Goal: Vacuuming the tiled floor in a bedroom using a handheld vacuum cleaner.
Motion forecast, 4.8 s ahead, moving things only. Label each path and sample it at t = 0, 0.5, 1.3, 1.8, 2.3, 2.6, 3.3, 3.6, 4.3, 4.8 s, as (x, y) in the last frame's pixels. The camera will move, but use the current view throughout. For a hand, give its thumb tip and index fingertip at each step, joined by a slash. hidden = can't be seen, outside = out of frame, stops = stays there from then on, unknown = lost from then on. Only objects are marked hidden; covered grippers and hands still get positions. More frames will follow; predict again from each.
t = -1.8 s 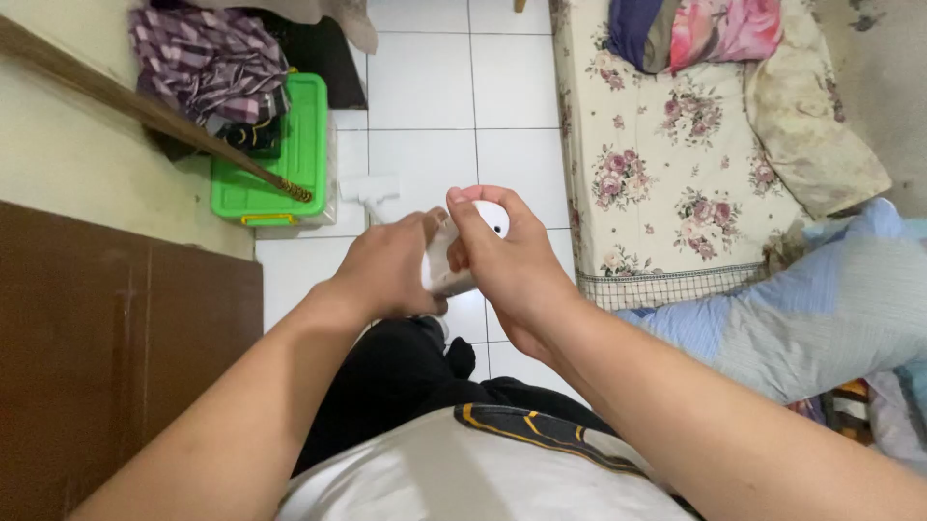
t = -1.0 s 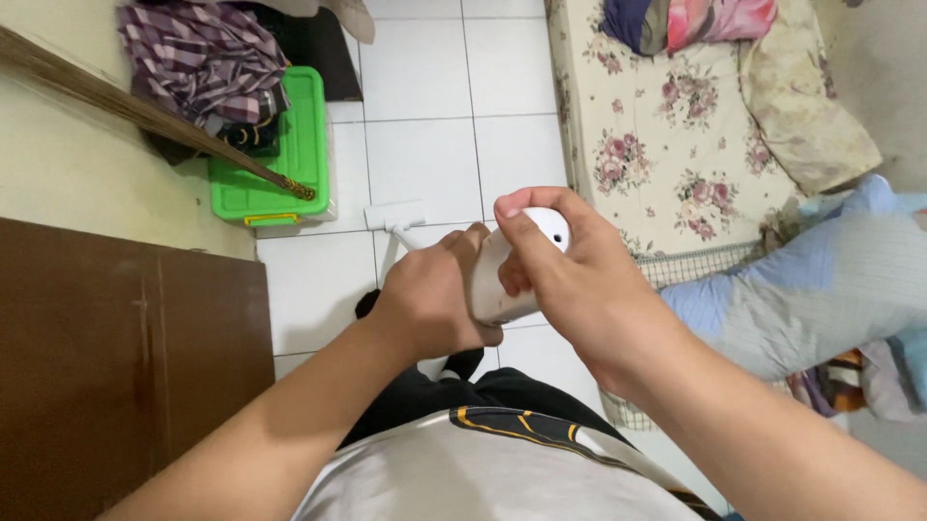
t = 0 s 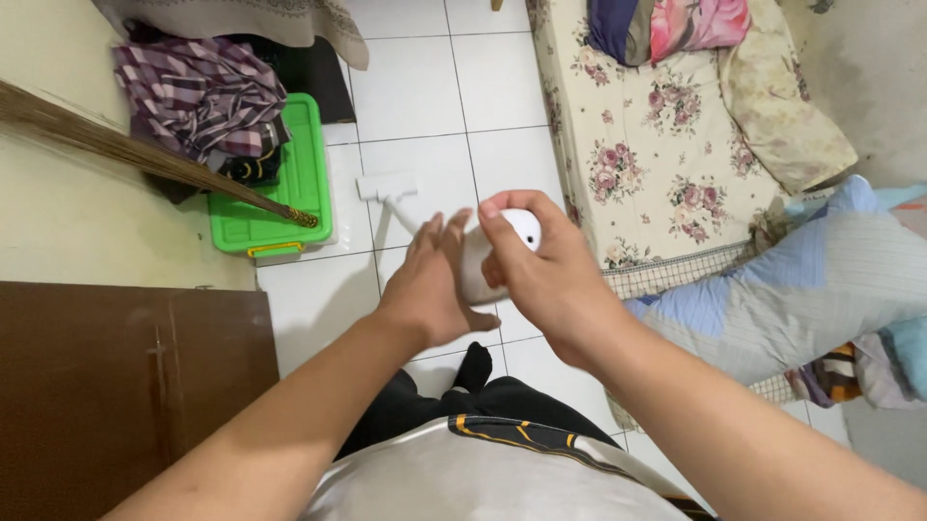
white stick vacuum cleaner: (477, 265) (474, 275) (479, 265) (461, 248) (482, 279) (483, 265) (501, 270) (525, 284) (538, 289) (538, 245)
left hand: (494, 327)/(464, 205) (503, 335)/(476, 245) (488, 337)/(474, 279) (469, 307)/(460, 259) (492, 353)/(478, 278) (491, 333)/(477, 272) (509, 342)/(499, 281) (538, 358)/(520, 260) (533, 315)/(527, 259) (548, 328)/(528, 258)
right hand: (483, 215)/(483, 216) (480, 231)/(476, 231) (484, 223)/(474, 228) (461, 224)/(458, 230) (487, 241)/(477, 249) (486, 233)/(481, 240) (505, 233)/(499, 246) (537, 238)/(524, 251) (577, 237)/(557, 246) (583, 217)/(563, 228)

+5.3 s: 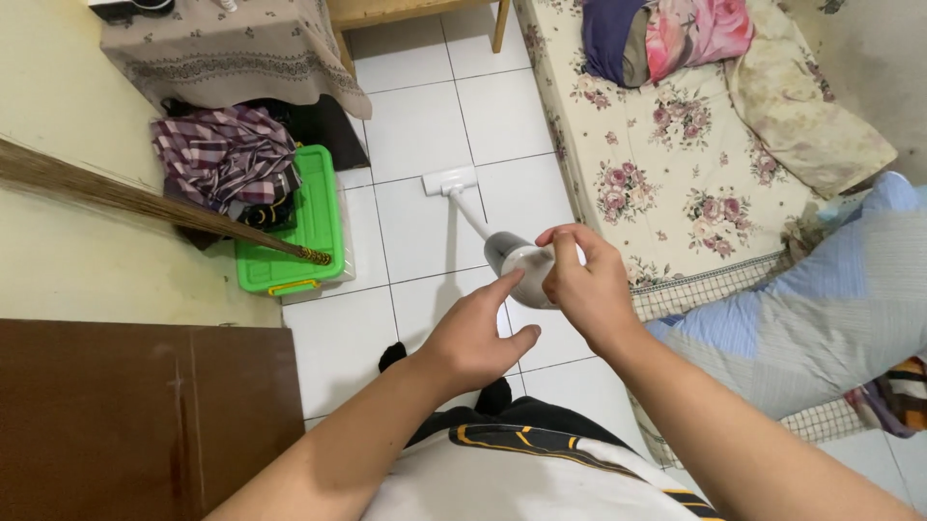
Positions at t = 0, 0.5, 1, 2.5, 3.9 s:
white stick vacuum cleaner: (519, 265) (539, 313) (516, 260) (506, 173) (583, 204)
left hand: (535, 334)/(514, 270) (545, 356)/(540, 267) (537, 329)/(510, 242) (497, 244)/(506, 198) (560, 236)/(584, 213)
right hand: (558, 233)/(540, 247) (561, 263)/(538, 275) (550, 225)/(535, 244) (539, 155)/(525, 175) (607, 140)/(588, 183)

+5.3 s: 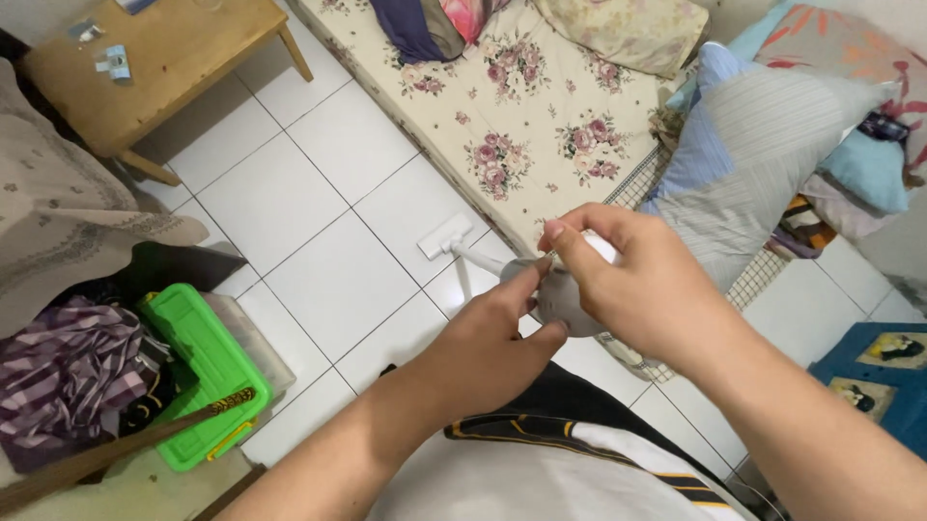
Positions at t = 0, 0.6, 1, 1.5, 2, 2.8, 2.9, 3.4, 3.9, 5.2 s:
white stick vacuum cleaner: (553, 294) (587, 231) (611, 225) (608, 208) (571, 203) (566, 225) (565, 223) (575, 247) (549, 236) (489, 270)
left hand: (563, 333)/(547, 258) (596, 263)/(573, 211) (604, 249)/(585, 214) (618, 250)/(587, 207) (612, 246)/(575, 200) (597, 263)/(559, 203) (599, 266)/(551, 196) (636, 297)/(591, 207) (601, 288)/(531, 180) (503, 299)/(483, 269)
right hand: (549, 233)/(547, 252) (589, 175)/(576, 204) (630, 166)/(610, 146) (617, 158)/(593, 172) (592, 177)/(577, 192) (577, 194)/(568, 209) (578, 190)/(568, 206) (580, 206)/(574, 220) (533, 179)/(529, 190) (500, 321)/(473, 231)

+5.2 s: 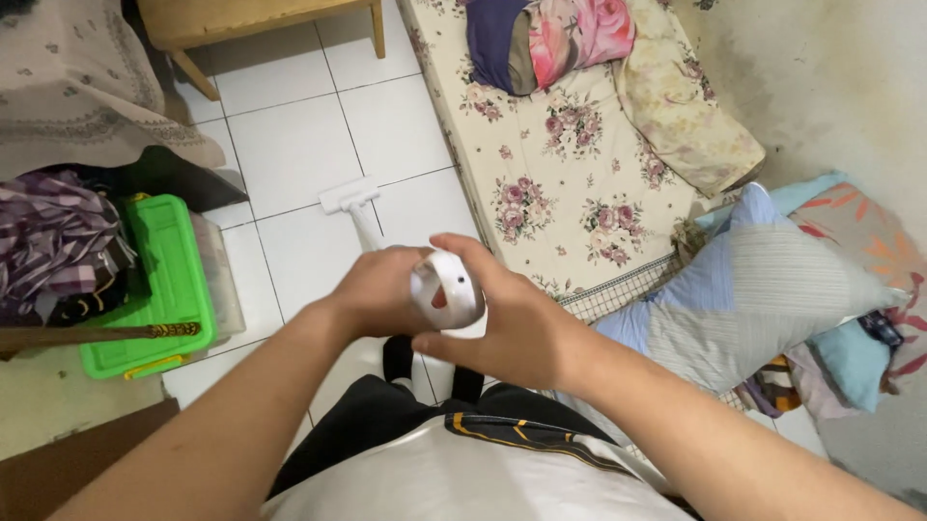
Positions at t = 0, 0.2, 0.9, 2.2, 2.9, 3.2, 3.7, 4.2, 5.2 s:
white stick vacuum cleaner: (440, 289) (449, 303) (445, 313) (421, 305) (429, 316) (451, 351) (459, 381) (478, 452) outside
left hand: (445, 323)/(440, 288) (429, 378)/(442, 315) (423, 385)/(441, 320) (421, 363)/(411, 300) (425, 376)/(424, 311) (452, 449)/(444, 377) (460, 442)/(446, 371) outside/(459, 436) outside/(460, 520)
right hand: (423, 340)/(437, 247) (433, 370)/(439, 229) (429, 380)/(434, 285) (403, 364)/(416, 275) (414, 379)/(425, 288) (436, 429)/(439, 331) (452, 454)/(456, 353) outside/(465, 428) outside

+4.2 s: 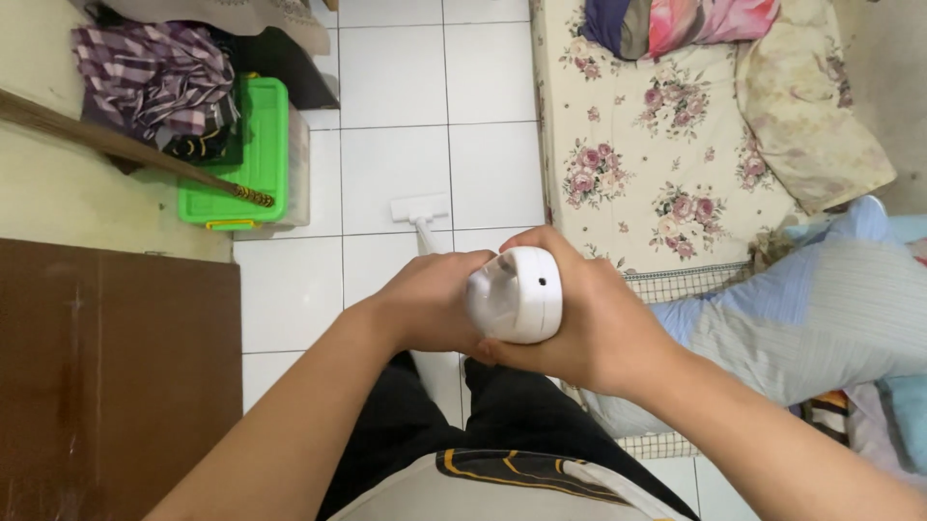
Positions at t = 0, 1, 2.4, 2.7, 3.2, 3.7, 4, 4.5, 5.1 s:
white stick vacuum cleaner: (507, 294) (478, 417) (462, 419) (475, 451) (446, 419) (428, 432) (390, 423) (371, 461) (337, 516)
left hand: (490, 363)/(490, 293) (465, 462)/(471, 377) (464, 463)/(451, 376) outside/(464, 432) (450, 477)/(436, 388) (418, 498)/(419, 405) (376, 479)/(386, 394) (367, 515)/(370, 424) outside/(351, 486)
right hand: (482, 352)/(503, 257) (451, 485)/(466, 392) (451, 497)/(443, 404) outside/(443, 437) (439, 503)/(425, 402) outside/(402, 408) (362, 505)/(371, 404) outside/(344, 449) outside/(303, 509)

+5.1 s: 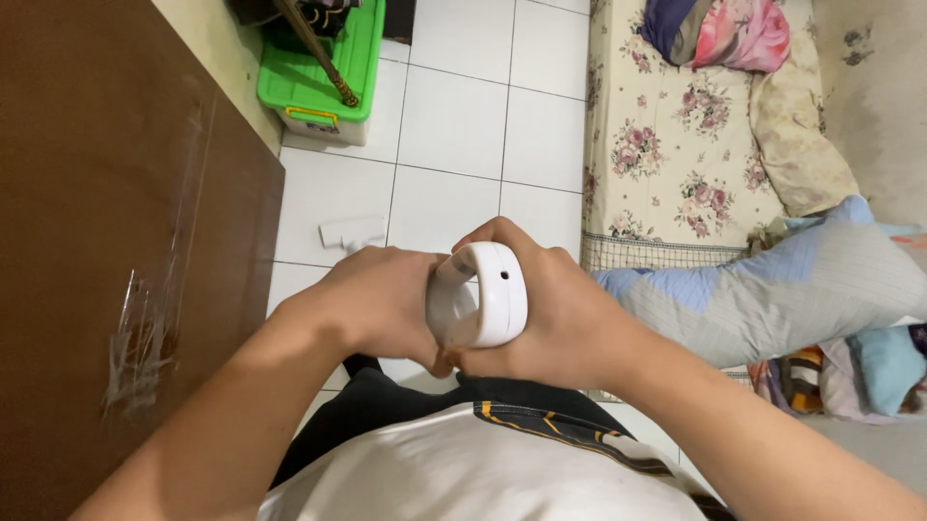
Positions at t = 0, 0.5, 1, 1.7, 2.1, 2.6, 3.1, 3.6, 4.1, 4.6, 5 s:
white stick vacuum cleaner: (466, 295) (451, 293) (415, 262) (373, 240) (362, 251) (360, 240) (377, 257) (397, 280) (411, 292) (437, 267) (453, 292)
left hand: (444, 380)/(446, 304) (413, 381)/(418, 316) (416, 315)/(404, 242) (357, 304)/(366, 229) (344, 342)/(367, 248) (342, 314)/(360, 231) (366, 317)/(377, 240) (373, 361)/(393, 273) (386, 381)/(405, 289) (410, 333)/(424, 264) (429, 367)/(444, 280)
right hand: (448, 364)/(457, 263) (439, 364)/(446, 260) (398, 318)/(421, 228) (339, 290)/(382, 207) (318, 310)/(363, 218) (329, 292)/(368, 203) (353, 311)/(388, 225) (375, 337)/(408, 248) (388, 346)/(426, 256) (423, 315)/(452, 234) (439, 346)/(463, 262)

